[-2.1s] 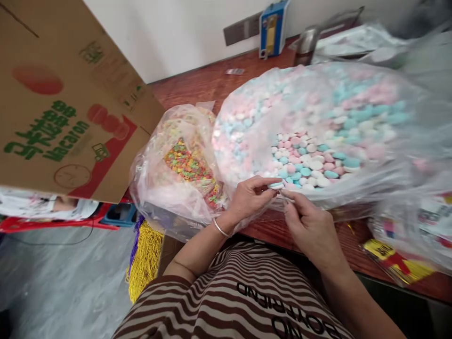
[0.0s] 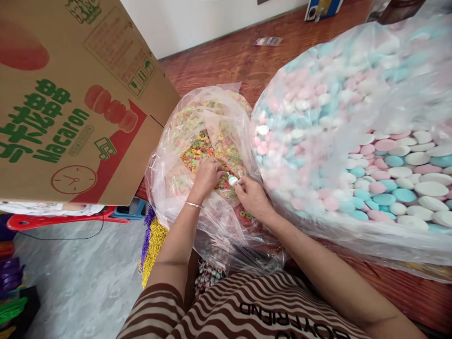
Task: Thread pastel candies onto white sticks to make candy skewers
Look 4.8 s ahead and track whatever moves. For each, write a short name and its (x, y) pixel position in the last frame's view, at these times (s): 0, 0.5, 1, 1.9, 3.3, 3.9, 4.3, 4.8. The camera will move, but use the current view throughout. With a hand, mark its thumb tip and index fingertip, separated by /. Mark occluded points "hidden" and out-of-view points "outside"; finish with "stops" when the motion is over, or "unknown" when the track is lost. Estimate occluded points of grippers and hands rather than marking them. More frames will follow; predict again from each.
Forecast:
white stick with pastel candies: (233, 180) (241, 187) (291, 211) outside outside outside outside outside
green candy ring: hidden (235, 180) (286, 202) hidden outside outside outside outside
pink and blue macaron candy: hidden hidden hidden hidden hidden (423, 212) (438, 221) (451, 226)
left hand: (224, 172)/(224, 173) (232, 172)/(226, 173) (288, 203)/(275, 193) outside (427, 212)/(419, 192) (449, 231)/(414, 202) outside/(442, 215) outside
right hand: (235, 184)/(238, 191) (243, 192)/(245, 199) (299, 224)/(298, 232) outside outside outside outside outside

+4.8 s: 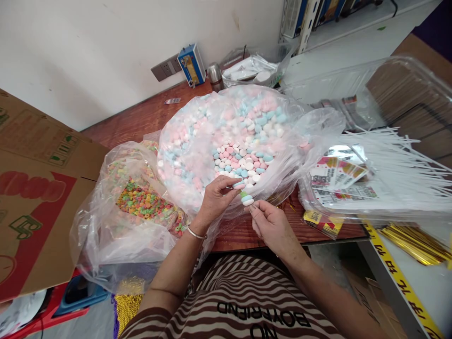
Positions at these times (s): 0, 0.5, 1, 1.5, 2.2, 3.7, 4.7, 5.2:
white stick with pastel candies: (247, 200) (246, 197) (232, 200) (209, 213) (174, 214) (191, 205) (217, 204) (229, 206)
green candy ring: (245, 195) (244, 193) hidden hidden (174, 214) (192, 206) (217, 204) (232, 198)
pink and blue macaron candy: (239, 186) (239, 187) (228, 192) (198, 202) (170, 211) (187, 200) (214, 198) (227, 199)
left hand: (242, 189)/(244, 181) (242, 192)/(245, 185) (224, 179)/(230, 181) (197, 196)/(206, 206) (150, 202)/(154, 201) (176, 200)/(175, 188) (208, 189)/(213, 190) (220, 186)/(229, 197)
right hand: (248, 204)/(251, 216) (246, 201)/(248, 212) (236, 210)/(235, 214) (217, 223)/(223, 224) (180, 223)/(188, 227) (201, 219)/(207, 228) (225, 218)/(228, 229) (236, 216)/(235, 224)

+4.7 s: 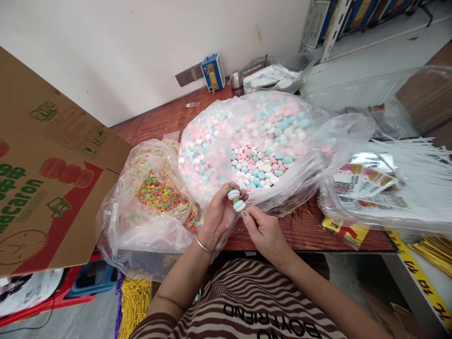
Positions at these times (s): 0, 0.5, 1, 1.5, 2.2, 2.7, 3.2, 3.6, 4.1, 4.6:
white stick with pastel candies: (237, 200) (249, 202) (266, 190) (273, 192) (277, 195) (280, 193) (276, 194) (275, 195) (275, 196) (279, 193)
green candy ring: (237, 200) (252, 195) (266, 191) (273, 193) (278, 196) (281, 194) (277, 195) (275, 196) (276, 197) (279, 195)
pink and blue macaron candy: (234, 194) (247, 196) (264, 184) (270, 186) (274, 189) (278, 187) (274, 189) (271, 190) (272, 190) (276, 190)
left hand: (230, 184)/(233, 186) (242, 182)/(250, 193) (244, 153)/(248, 152) (245, 153)/(244, 154) (265, 169)/(264, 166) (267, 175)/(269, 169) (270, 180)/(265, 170) (268, 182)/(267, 173) (269, 179)/(267, 171) (273, 181)/(271, 174)
right hand: (244, 214)/(246, 225) (255, 213)/(253, 222) (271, 203)/(273, 216) (277, 205)/(280, 217) (283, 209)/(285, 222) stops

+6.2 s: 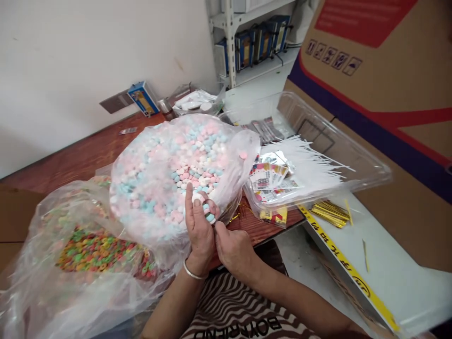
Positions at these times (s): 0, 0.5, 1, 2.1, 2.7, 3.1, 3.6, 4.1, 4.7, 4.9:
white stick with pastel candies: (206, 209) (257, 182) (254, 164) (375, 249) (243, 227) (226, 251) (214, 264) (212, 263) (215, 257) (215, 269)
printed clear candy wrapper: hidden hidden hidden (258, 253) (191, 256) (171, 250) (170, 258) (167, 257) (159, 262) (164, 255)
green candy ring: hidden hidden hidden hidden hidden (233, 257) (221, 270) (220, 269) (223, 261) (224, 273)
pink and blue macaron candy: (206, 208) (258, 182) (254, 164) (375, 251) (243, 227) (226, 251) (214, 264) (212, 263) (215, 257) (215, 269)
pink and white macaron candy: (198, 199) (244, 176) (245, 164) (395, 232) (236, 211) (211, 241) (196, 254) (196, 256) (200, 248) (198, 264)
left hand: (198, 198)/(190, 183) (184, 221)/(169, 185) (202, 209)/(201, 194) (313, 260)/(298, 238) (203, 250)/(196, 247) (175, 237)/(179, 244) (164, 243)/(179, 256) (164, 246)/(178, 250) (166, 253)/(172, 251) (170, 250)/(178, 248)
right hand: (217, 230)/(214, 234) (259, 197)/(252, 196) (260, 171)/(256, 167) (310, 258)/(302, 256) (233, 257)/(238, 250) (247, 275)/(238, 271) (237, 287)/(227, 289) (235, 284)/(225, 282) (242, 277)/(232, 262) (243, 281)/(234, 267)

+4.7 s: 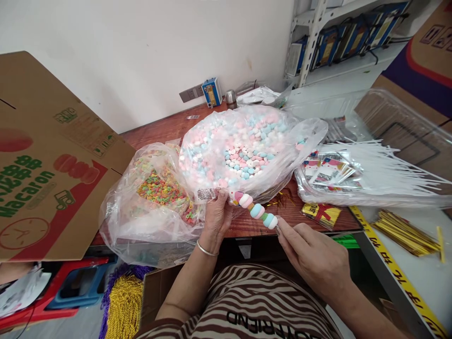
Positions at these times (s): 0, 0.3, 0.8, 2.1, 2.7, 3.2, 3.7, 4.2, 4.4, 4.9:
white stick with pastel candies: (258, 211) (256, 220) (272, 192) (253, 206) (254, 208) (245, 209) (244, 209) (242, 203) stops
printed clear candy wrapper: (216, 196) (220, 193) (233, 197) (220, 192) (218, 193) (214, 188) (212, 186) (221, 180) (217, 183) (225, 182)
green candy ring: (264, 216) (264, 224) (275, 199) (260, 212) (261, 214) (251, 214) (249, 213) (246, 208) stops
pink and blue macaron candy: (258, 211) (256, 220) (272, 192) (253, 206) (254, 208) (245, 209) (244, 209) (242, 202) stops
pink and white macaron candy: (246, 201) (242, 211) (265, 177) (240, 198) (243, 200) (235, 201) (235, 201) (233, 192) stops
left hand: (225, 189)/(223, 196) (228, 188)/(228, 196) (238, 188)/(238, 197) (221, 185)/(221, 194) (224, 189)/(223, 195) (228, 183)/(225, 188) (228, 181)/(225, 184) (236, 184)/(240, 185) (227, 176)/(228, 174) (232, 178)/(241, 185)
right hand: (280, 232)/(273, 219) (281, 235)/(274, 223) (270, 219)/(265, 219) (277, 228)/(265, 222) (274, 227)/(274, 234) (263, 224)/(262, 233) (258, 228)/(257, 234) (253, 220)/(254, 228) (253, 217)/(253, 216) (252, 216)/(250, 227)

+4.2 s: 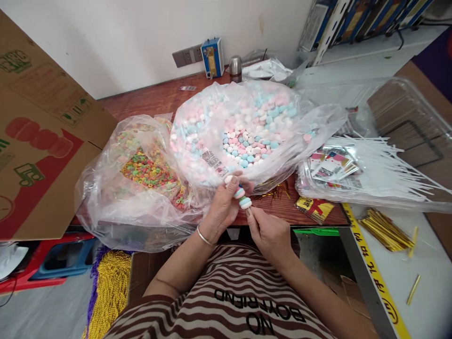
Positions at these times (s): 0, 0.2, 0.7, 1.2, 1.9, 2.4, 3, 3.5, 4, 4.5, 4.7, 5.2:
white stick with pastel candies: (240, 194) (238, 194) (242, 196) (242, 195) (241, 193) (245, 194) (248, 193) (243, 193) (245, 195) (241, 197) (245, 193) (249, 188)
printed clear candy wrapper: (219, 168) (214, 170) (224, 170) (223, 171) (219, 165) (230, 169) (228, 171) (221, 169) (228, 171) (225, 173) (226, 173) (232, 165)
green candy ring: (243, 199) (242, 198) (243, 200) (245, 201) (245, 197) (250, 198) (250, 196) (247, 197) (248, 199) (243, 201) (246, 197) (251, 193)
pink and blue macaron candy: (239, 193) (238, 194) (241, 195) (241, 194) (240, 193) (245, 193) (246, 192) (242, 192) (245, 194) (240, 196) (244, 192) (248, 188)
pink and white macaron candy: (231, 182) (229, 184) (231, 184) (233, 183) (232, 182) (237, 182) (235, 182) (234, 182) (238, 183) (238, 180) (238, 179) (239, 176)
left hand: (237, 174)/(240, 174) (228, 164)/(228, 161) (232, 166)/(241, 175) (229, 165)/(237, 176) (231, 161)/(233, 156) (226, 160)/(240, 168) (239, 165)/(246, 181) (228, 159)/(236, 163) (231, 161)/(243, 170) (237, 161)/(241, 171) (234, 163)/(243, 173) (252, 175)/(255, 173)
right hand: (250, 213)/(249, 220) (250, 210)/(250, 207) (250, 209)/(246, 220) (255, 213)/(252, 222) (257, 213)/(251, 213) (260, 210)/(253, 215) (257, 209)/(256, 205) (254, 210)/(255, 206) (258, 210)/(250, 220) (252, 219)/(243, 211) (255, 212)/(250, 209) (256, 207)/(253, 207)

